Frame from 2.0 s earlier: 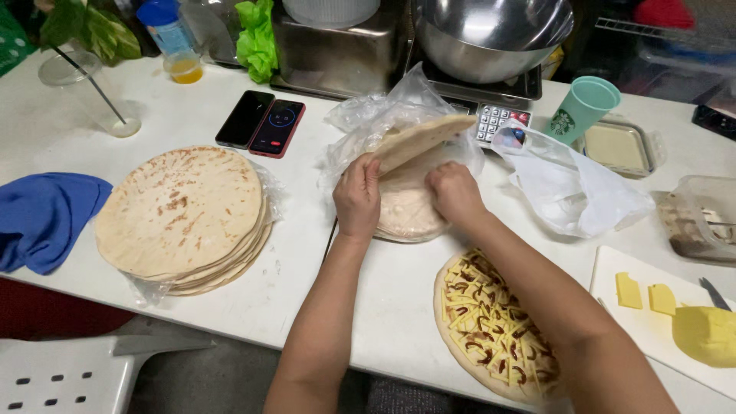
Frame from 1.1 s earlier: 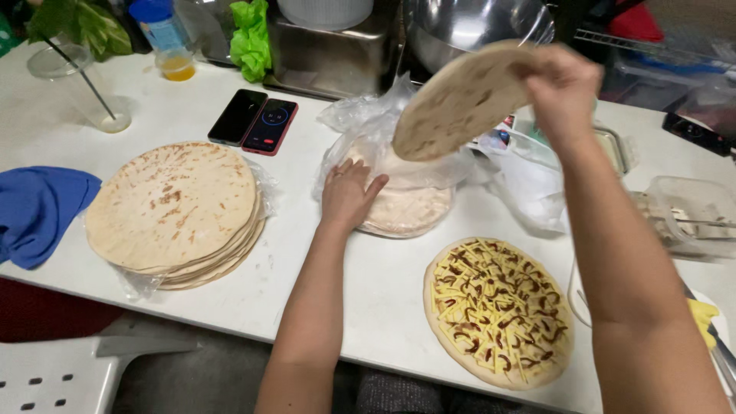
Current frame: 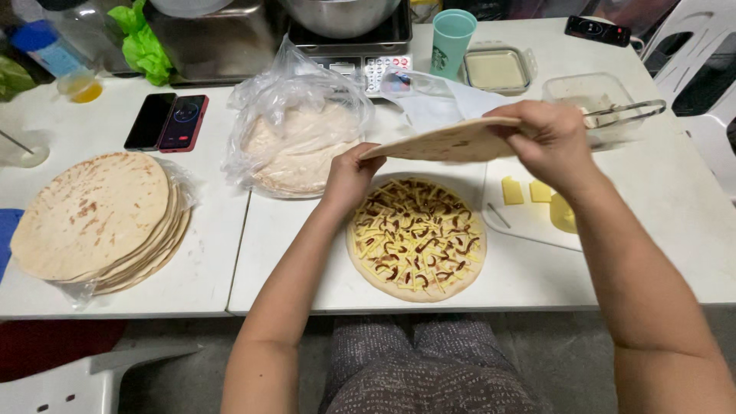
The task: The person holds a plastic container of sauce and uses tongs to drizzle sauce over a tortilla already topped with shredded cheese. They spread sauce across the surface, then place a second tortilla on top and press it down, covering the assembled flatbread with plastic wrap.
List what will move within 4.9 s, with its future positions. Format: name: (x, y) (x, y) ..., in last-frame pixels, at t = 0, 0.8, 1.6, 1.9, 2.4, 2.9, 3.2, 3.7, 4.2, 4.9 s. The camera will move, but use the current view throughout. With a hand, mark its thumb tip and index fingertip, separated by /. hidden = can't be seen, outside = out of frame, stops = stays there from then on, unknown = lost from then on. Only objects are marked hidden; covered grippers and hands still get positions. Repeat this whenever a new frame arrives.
round tortilla with brown spots: (443, 141) (413, 194) (419, 234) (424, 234) (416, 232) stops
left hand: (384, 158)/(388, 149) (375, 189)/(383, 180) (370, 208)/(369, 185) (384, 225)/(368, 196) (393, 263)/(356, 225) (409, 261)/(367, 220) (420, 272)/(382, 230) (410, 269)/(383, 228) (331, 303)/(309, 252) (289, 149)/(243, 135)
right hand: (501, 129)/(490, 116) (467, 212)/(454, 205) (440, 319)/(435, 287) (437, 309)/(435, 279) (438, 259)/(443, 222) (427, 231)/(430, 201) (410, 218)/(409, 183) (405, 214)/(410, 174) (416, 236)/(422, 196) (396, 234)/(407, 196)

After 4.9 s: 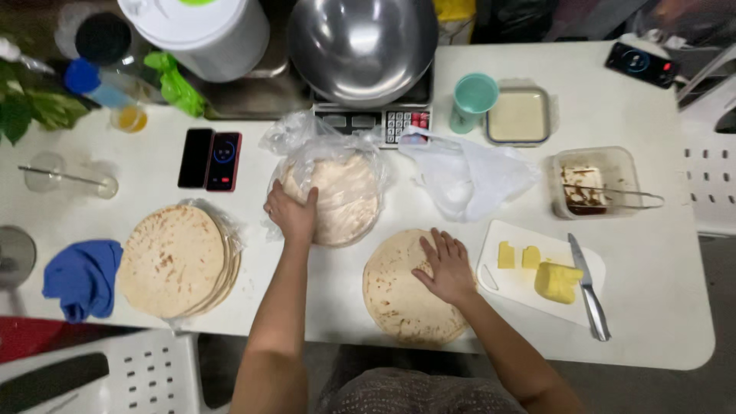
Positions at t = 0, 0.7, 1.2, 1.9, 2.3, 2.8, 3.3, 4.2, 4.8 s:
clear plastic wrap sheet: hidden (320, 196) (375, 210) (429, 320) (393, 279) (339, 244) (310, 255) (180, 246) (174, 256)
left hand: (316, 187)/(275, 175) (291, 223)/(288, 212) (272, 190)/(277, 188) (345, 167)/(342, 136) (332, 190)/(332, 166) (294, 197)/(296, 198) (271, 232)/(285, 230) (83, 236)/(150, 220) (121, 272)/(97, 254)
right hand: (407, 268)/(420, 231) (336, 193)/(361, 169) (466, 224)/(458, 230) (459, 325)/(470, 331) (430, 279)/(437, 275) (403, 238)/(402, 238) (369, 237)/(370, 232) (202, 197)/(205, 193) (167, 206)/(199, 204)

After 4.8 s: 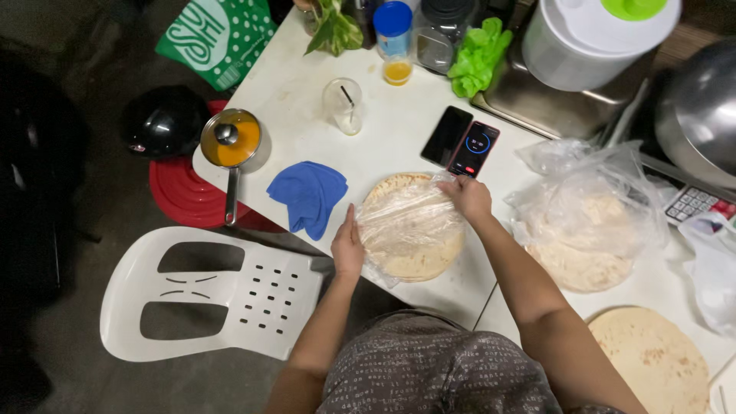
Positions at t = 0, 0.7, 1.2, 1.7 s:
left hand: (358, 214)/(348, 188) (389, 248)/(355, 207) (378, 220)/(359, 191) (432, 237)/(397, 191)
right hand: (427, 176)/(449, 185) (438, 181)/(461, 176) (441, 190)/(452, 178) (434, 202)/(435, 194)

